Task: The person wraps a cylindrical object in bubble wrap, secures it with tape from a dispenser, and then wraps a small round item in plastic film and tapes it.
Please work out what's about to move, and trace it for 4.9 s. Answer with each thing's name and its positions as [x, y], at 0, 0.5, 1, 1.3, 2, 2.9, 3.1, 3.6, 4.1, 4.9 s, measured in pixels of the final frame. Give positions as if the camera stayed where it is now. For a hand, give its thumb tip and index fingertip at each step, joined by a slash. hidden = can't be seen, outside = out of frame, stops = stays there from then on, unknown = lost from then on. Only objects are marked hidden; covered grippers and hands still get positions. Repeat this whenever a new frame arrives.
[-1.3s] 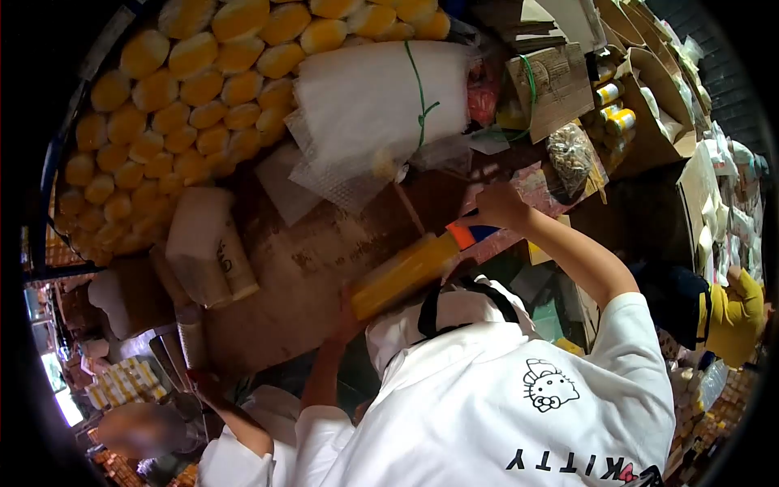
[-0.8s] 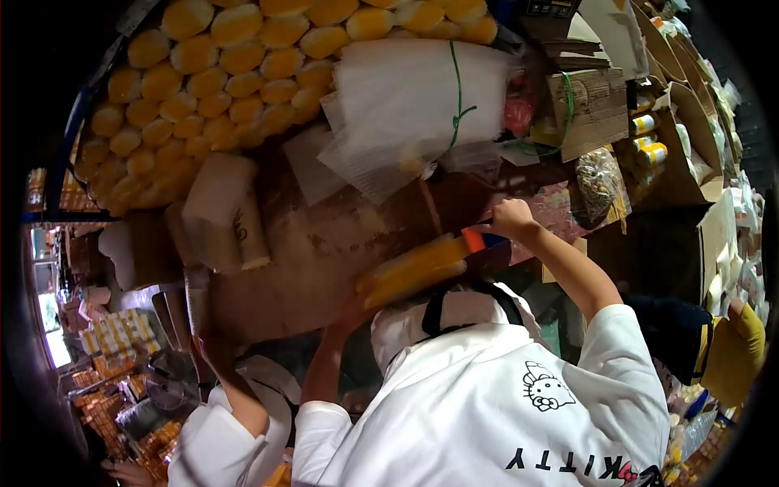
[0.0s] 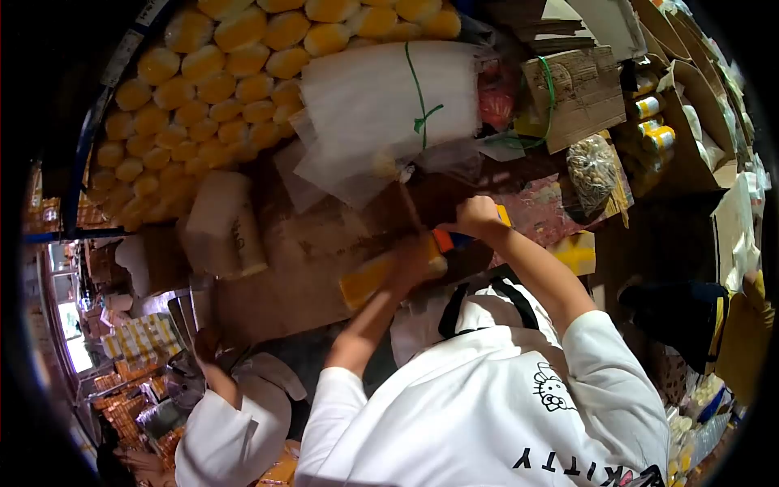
orange and blue tape dispenser: [461, 235] [488, 250] [487, 256] [455, 307] [425, 265] [397, 276] [385, 273] [401, 263] [410, 261] [433, 268]
yellow-taped cylindrical package: [389, 273] [399, 277] [410, 267] [408, 309] [324, 319] [326, 311] [329, 305] hidden hidden [329, 308]
left hand: [439, 274]/[423, 234] [445, 283]/[442, 242] [457, 277]/[449, 244] [426, 320]/[422, 282] [336, 333]/[313, 302] [344, 320]/[342, 289] [345, 321]/[342, 300] [354, 311]/[348, 290] [348, 301]/[342, 282] [347, 318]/[354, 293]
right hand: [440, 230]/[467, 222] [472, 247]/[496, 236] [478, 248]/[505, 243] [446, 303]/[484, 284] [416, 280]/[445, 249] [384, 294]/[411, 271] [373, 291]/[390, 272] [366, 276]/[369, 260] [385, 269]/[400, 245] [419, 280]/[447, 254]

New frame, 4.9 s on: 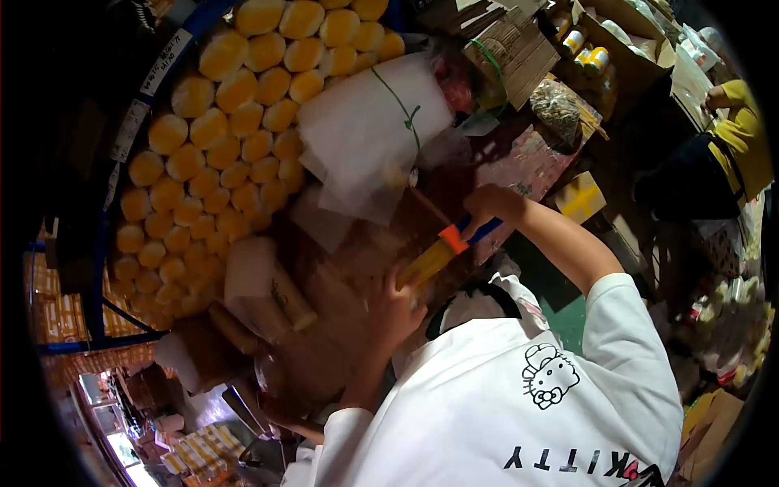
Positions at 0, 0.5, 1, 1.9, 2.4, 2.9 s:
orange and blue tape dispenser: [472, 231] [449, 240] [455, 233] [444, 231] stops
left hand: [418, 303]/[415, 274] [421, 297]/[416, 273] [434, 288]/[428, 268] [424, 289]/[414, 273] [424, 300]/[415, 288] [424, 311]/[413, 299]
right hand: [466, 244]/[478, 218] [451, 255]/[450, 232] [429, 259]/[428, 255] [411, 251]/[413, 243] [414, 254]/[415, 245] [433, 252]/[434, 231]

